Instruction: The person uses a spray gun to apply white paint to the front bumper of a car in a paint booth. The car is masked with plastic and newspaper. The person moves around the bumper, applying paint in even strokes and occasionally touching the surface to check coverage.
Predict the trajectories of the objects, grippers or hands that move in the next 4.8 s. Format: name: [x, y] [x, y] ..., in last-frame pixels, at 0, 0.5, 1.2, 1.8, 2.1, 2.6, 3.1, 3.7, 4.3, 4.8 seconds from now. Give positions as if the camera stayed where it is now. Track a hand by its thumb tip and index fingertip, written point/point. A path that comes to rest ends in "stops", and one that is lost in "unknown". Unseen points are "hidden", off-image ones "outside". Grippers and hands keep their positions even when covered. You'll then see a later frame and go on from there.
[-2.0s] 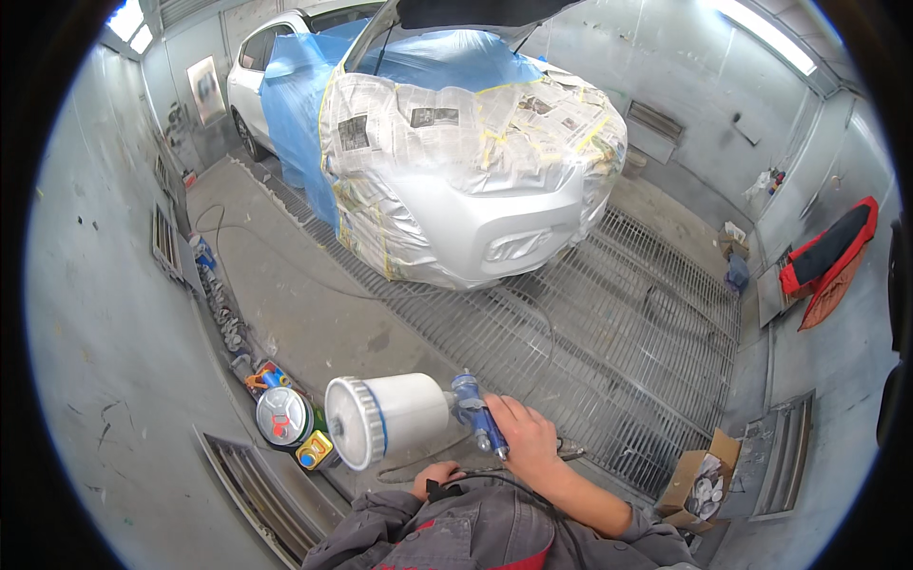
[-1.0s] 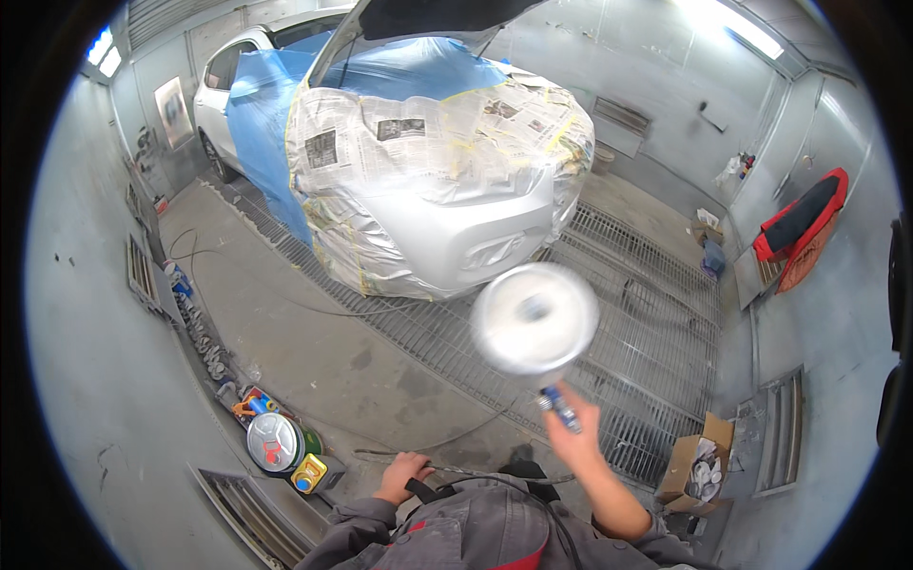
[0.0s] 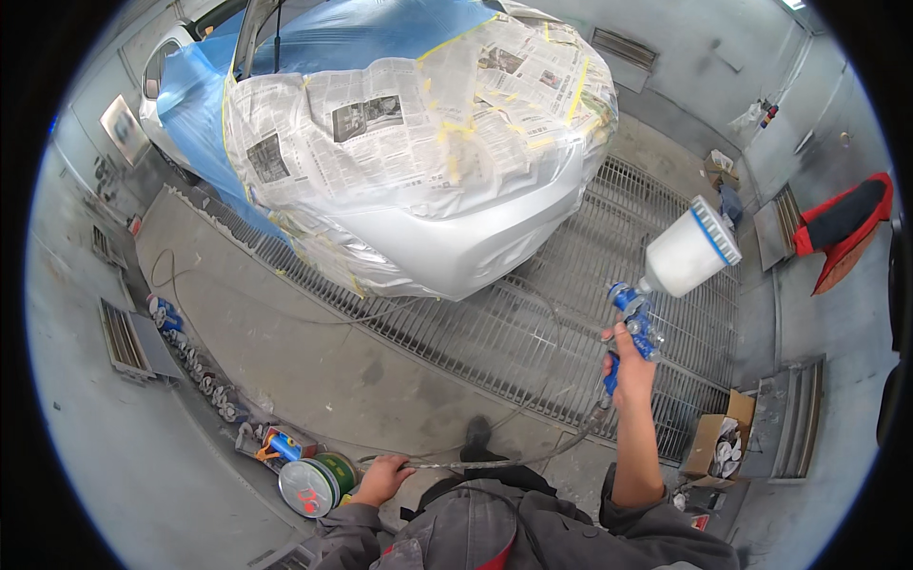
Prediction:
blue spray gun with white cup: [648, 285] [595, 321] [460, 399] [399, 417] [391, 415] [386, 410] [392, 416] [447, 410] [455, 415] [442, 399]
long dark air hose: [449, 465] [413, 465] [342, 448] [336, 412] [336, 409] [334, 409] [334, 406] [306, 437] [271, 420] [268, 420]
left hand: [415, 472]/[409, 464] [384, 468]/[379, 461] [327, 447]/[328, 439] [314, 449]/[318, 444] [314, 449]/[318, 442] [314, 449]/[317, 442] [314, 448]/[316, 441] [273, 439]/[271, 433] [228, 416]/[222, 411] [227, 421]/[217, 415]
right hand: [620, 325]/[617, 328] [559, 364]/[559, 357] [414, 434]/[425, 424] [365, 443]/[366, 444] [360, 443]/[360, 443] [355, 442]/[356, 442] [361, 444]/[360, 444] [396, 420]/[405, 407] [424, 413]/[421, 412] [410, 402]/[406, 404]

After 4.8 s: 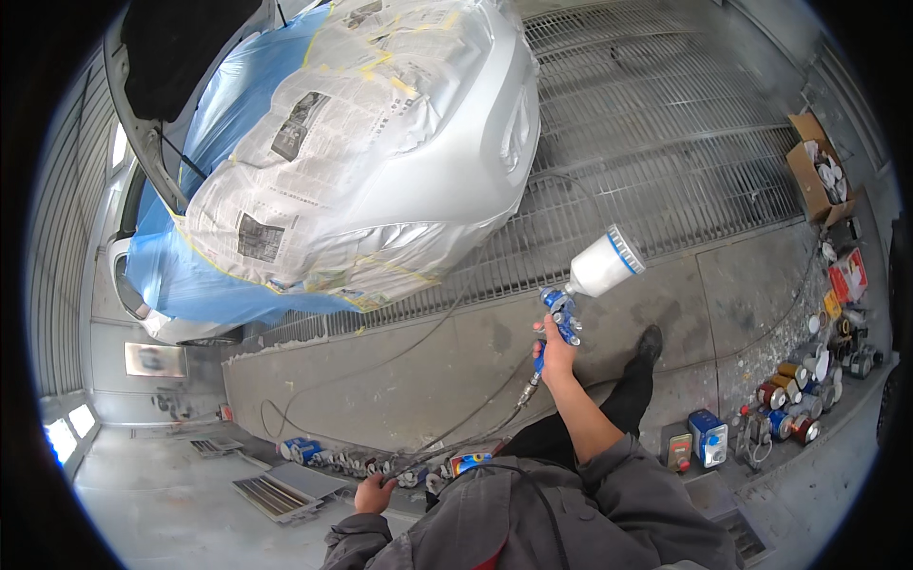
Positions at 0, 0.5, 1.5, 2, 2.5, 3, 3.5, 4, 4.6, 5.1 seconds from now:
blue spray gun with white cup: [573, 289] [507, 280] [589, 292] [543, 242] [537, 217] [540, 234] [556, 255] [552, 260] [547, 271] [545, 276]
long dark air hose: [435, 450] [444, 458] [471, 464] [494, 435] [490, 412] [510, 341] [517, 330] [512, 339] stops
left hand: [397, 481]/[386, 484] [417, 495]/[408, 496] [437, 487]/[428, 487] [466, 460]/[459, 457] [463, 432]/[456, 430] [492, 361]/[487, 359] [498, 344]/[493, 340] [495, 347]/[489, 343] [492, 351]/[486, 345] [489, 352]/[484, 347]
right hand: [547, 316]/[545, 323] [486, 327]/[485, 319] [563, 326]/[563, 326] [519, 303]/[520, 285] [514, 263]/[512, 250] [526, 261]/[523, 260] [544, 279]/[543, 280] [545, 288]/[548, 284] [540, 298]/[542, 292] [538, 301]/[538, 300]

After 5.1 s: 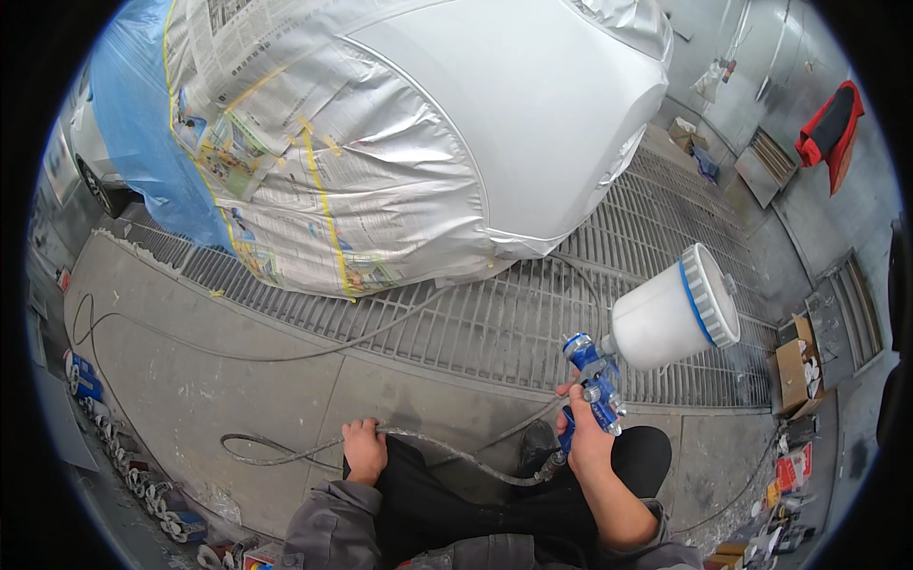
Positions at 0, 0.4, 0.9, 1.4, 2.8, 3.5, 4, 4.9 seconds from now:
blue spray gun with white cup: [612, 345] [614, 347] [622, 358] [630, 366] [661, 345] [630, 343] [630, 344] [647, 348]
right hand: [574, 386]/[569, 385] [573, 388]/[573, 377] [575, 393]/[569, 389] [576, 399]/[571, 389] [618, 380]/[613, 368] [596, 380]/[588, 375] [595, 383]/[589, 375] [602, 388]/[599, 373]

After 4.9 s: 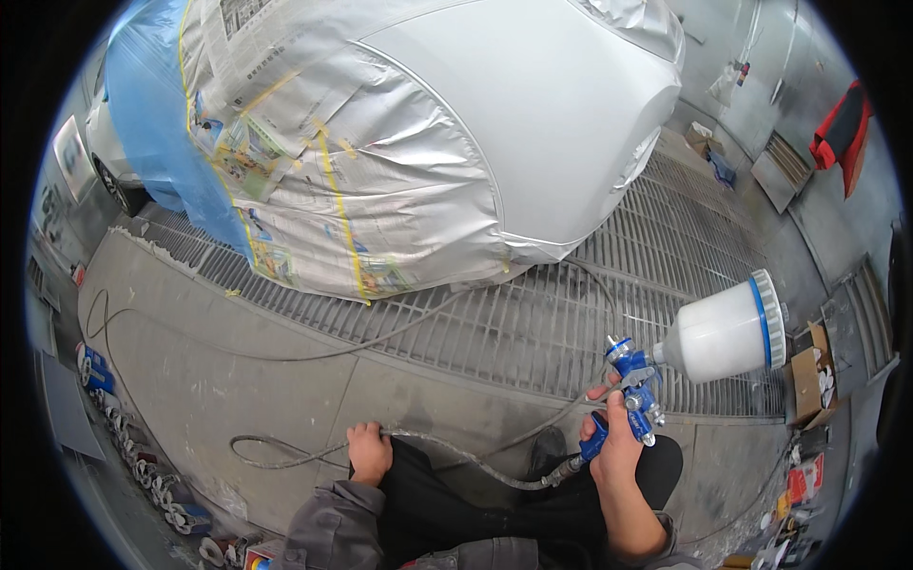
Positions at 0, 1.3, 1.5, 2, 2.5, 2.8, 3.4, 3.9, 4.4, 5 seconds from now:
blue spray gun with white cup: [660, 353] [666, 366] [665, 362] [659, 351] [649, 350] [645, 350] [639, 350] [642, 351] [650, 352] [655, 360]

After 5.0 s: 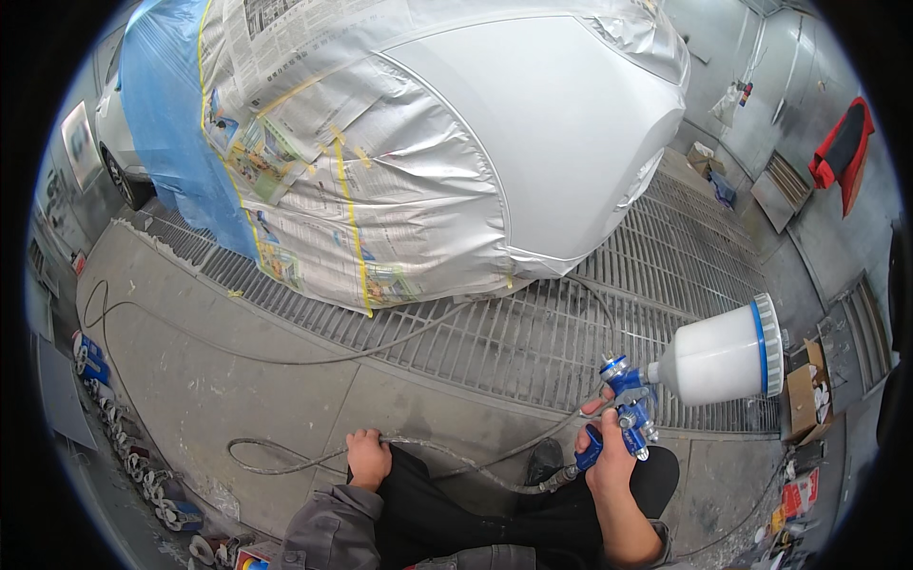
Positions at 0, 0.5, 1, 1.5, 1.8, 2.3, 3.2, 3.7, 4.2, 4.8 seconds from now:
blue spray gun with white cup: [655, 373] [648, 386] [678, 402] [673, 374] [667, 368] [649, 369] [633, 365] stops
right hand: [607, 409]/[605, 392] [597, 419]/[593, 401] [617, 428]/[610, 401] [625, 405]/[622, 390] [629, 400]/[621, 390] [616, 401]/[607, 396] [599, 404]/[593, 398] [598, 405]/[591, 397] unknown

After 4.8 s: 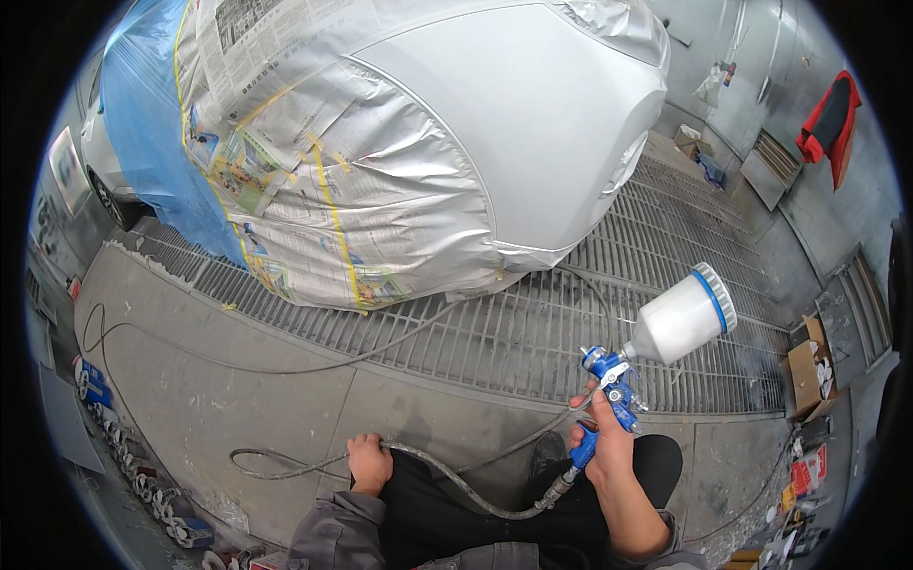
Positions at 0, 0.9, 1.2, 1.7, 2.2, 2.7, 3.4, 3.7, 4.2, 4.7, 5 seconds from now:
blue spray gun with white cup: [629, 352] [630, 350] [630, 350] [631, 350] [637, 351] [653, 356] [712, 379] [659, 383] [739, 372] [794, 312] [820, 246]
long dark air hose: [425, 457] [426, 456] [425, 456] [426, 455] [426, 454] [427, 447] [456, 445] [459, 445] [522, 483] [630, 510] [658, 517]
left hand: [383, 449]/[380, 440] [384, 450]/[381, 441] [383, 449]/[380, 441] [383, 449]/[380, 440] [383, 448]/[380, 439] [384, 446]/[380, 439] [412, 441]/[408, 431] [417, 438]/[415, 429] [484, 467]/[478, 456] [607, 514]/[589, 506] [649, 555]/[623, 567]
right hand: [600, 393]/[591, 387] [599, 394]/[591, 386] [599, 394]/[591, 386] [597, 395]/[592, 384] [602, 395]/[595, 385] [606, 397]/[602, 381] [657, 414]/[658, 392] [625, 417]/[619, 415] [725, 398]/[718, 393] [794, 327]/[789, 331] [819, 263]/[816, 265]

